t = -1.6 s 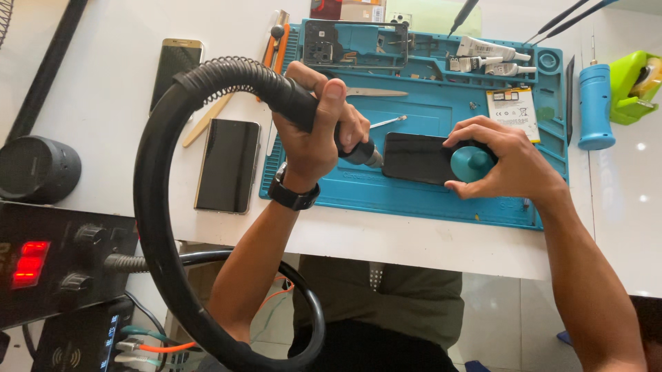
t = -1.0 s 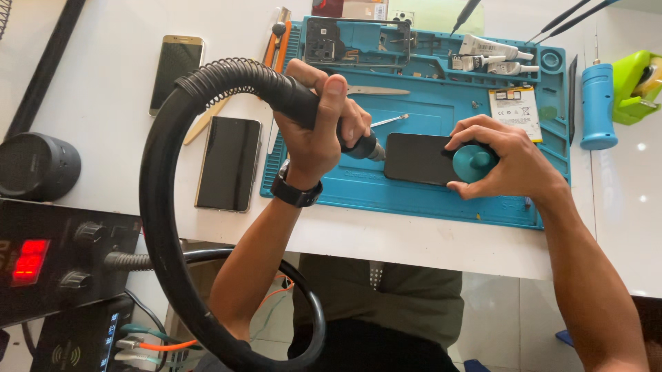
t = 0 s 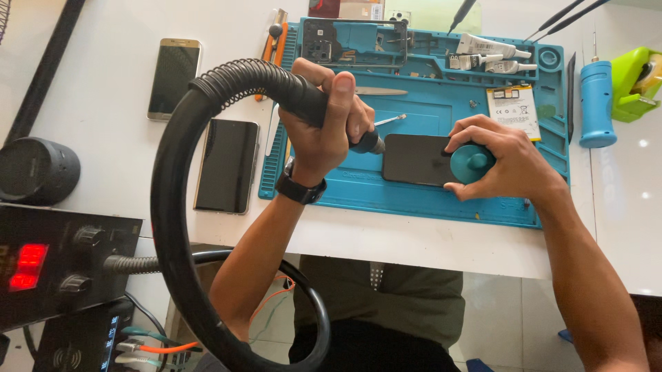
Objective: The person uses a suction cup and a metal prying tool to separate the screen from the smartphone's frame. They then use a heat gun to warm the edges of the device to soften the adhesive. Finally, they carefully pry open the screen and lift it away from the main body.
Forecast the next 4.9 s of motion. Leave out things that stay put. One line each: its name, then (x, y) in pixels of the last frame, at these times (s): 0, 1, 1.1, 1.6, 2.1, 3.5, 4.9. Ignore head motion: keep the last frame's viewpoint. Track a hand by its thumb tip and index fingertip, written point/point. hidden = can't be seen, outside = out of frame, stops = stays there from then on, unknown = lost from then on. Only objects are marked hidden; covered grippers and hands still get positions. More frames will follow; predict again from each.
black hot air gun with hose: (319, 110) (328, 93) (327, 91) (329, 89) (332, 94) (337, 104) (339, 117)
left hand: (348, 80)/(335, 92) (355, 61)/(344, 76) (354, 58)/(341, 72) (357, 56)/(346, 74) (365, 63)/(350, 77) (369, 75)/(355, 90) (379, 92)/(361, 107)

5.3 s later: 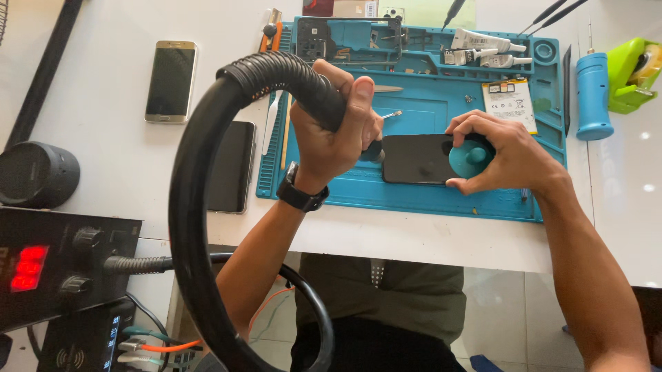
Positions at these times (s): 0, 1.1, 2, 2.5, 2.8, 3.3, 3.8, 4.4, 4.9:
black hot air gun with hose: (332, 111) (333, 108) (334, 111) (336, 107) (332, 115) (331, 119) (332, 114) (332, 120) (203, 225)
left hand: (369, 85)/(352, 102) (370, 81)/(354, 96) (366, 78)/(352, 97) (365, 78)/(351, 95) (367, 86)/(351, 102) (369, 91)/(352, 106) (367, 85)/(352, 102) (371, 93)/(357, 107) (232, 220)/(237, 219)

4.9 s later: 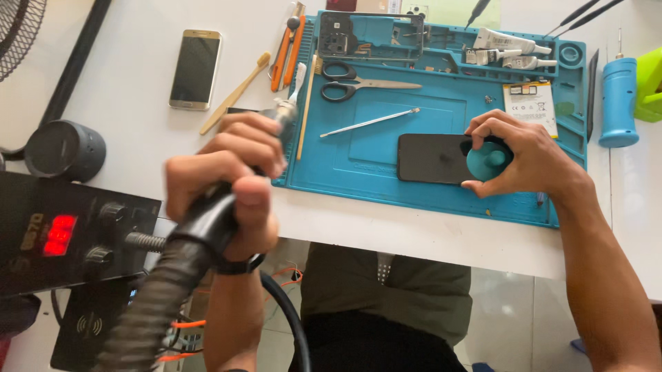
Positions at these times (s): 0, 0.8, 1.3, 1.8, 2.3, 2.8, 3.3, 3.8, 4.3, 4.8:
black hot air gun with hose: hidden outside outside outside outside outside (147, 278) stops
black smartphone screen: (450, 160) (447, 162) (451, 148) (450, 129) (422, 160) (422, 160) (422, 160) (422, 160) (446, 155) (453, 142)
teal suction cup: (488, 160) (488, 158) (489, 144) hidden hidden hidden hidden (471, 166) (482, 167) (482, 158)
left hand: (254, 190)/(255, 196) (13, 327)/outside (38, 332)/(2, 317) (8, 331)/(12, 305) (18, 328)/(15, 295) (60, 327)/(44, 296) (176, 252)/(152, 228) (389, 173)/(396, 114) (399, 176)/(415, 119) (414, 164)/(433, 88)
right hand: (468, 191)/(476, 146) (474, 189)/(477, 147) (474, 168)/(475, 127) (458, 133)/(446, 131) (87, 333)/(53, 295) (106, 324)/(83, 293) (270, 190)/(262, 165) (439, 188)/(443, 125) (453, 191)/(456, 131) (453, 189)/(466, 118)

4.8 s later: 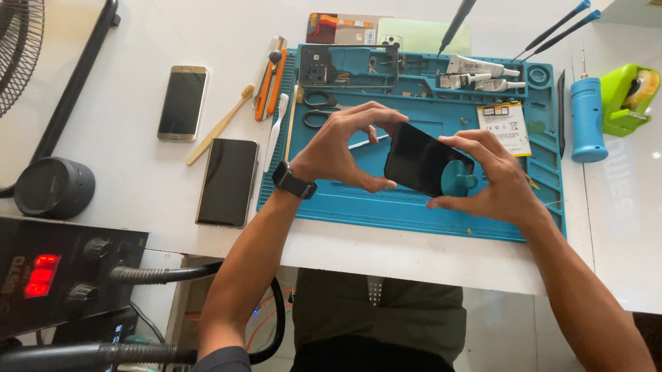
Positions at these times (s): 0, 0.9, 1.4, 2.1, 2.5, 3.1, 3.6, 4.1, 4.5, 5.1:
black smartphone screen: (429, 164) (434, 168) (434, 167) (429, 167) (427, 167) (425, 167) (432, 164) (439, 153) (433, 134) (425, 109)
teal suction cup: (458, 179) (465, 179) (466, 180) (463, 181) (462, 182) (460, 184) (466, 181) (480, 169) (466, 139) (433, 108)
left hand: (392, 188)/(405, 117) (388, 192)/(403, 121) (387, 192)/(401, 120) (377, 190)/(395, 121) (373, 190)/(391, 122) (373, 190)/(392, 119) (385, 188)/(400, 113) (387, 175)/(396, 102) (404, 150)/(405, 96) (391, 133)/(396, 90)
right hand: (435, 208)/(441, 141) (435, 206)/(445, 144) (436, 204)/(445, 145) (432, 202)/(444, 144) (431, 204)/(445, 144) (428, 204)/(446, 146) (434, 204)/(444, 141) (446, 197)/(459, 132) (430, 167)/(445, 105) (515, 22)/(461, 56)

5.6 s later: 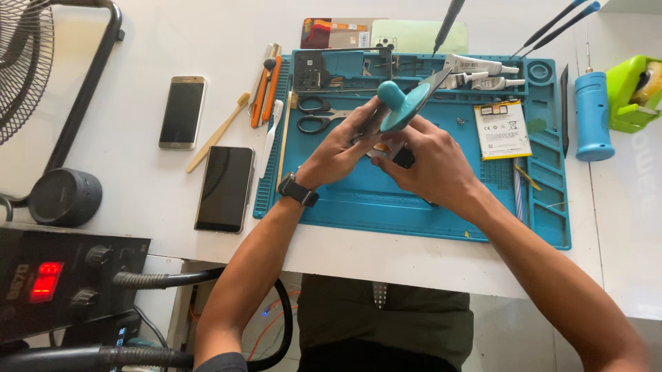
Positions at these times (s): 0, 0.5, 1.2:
teal suction cup: (401, 105) (403, 111) (386, 98)
smartphone body frame: (403, 158) (415, 174) (415, 174)
left hand: (380, 137)/(384, 96) (379, 142)/(385, 97) (366, 137)/(376, 98)
right hand: (376, 158)/(387, 144) (387, 151)/(396, 152) (384, 127)/(378, 121)

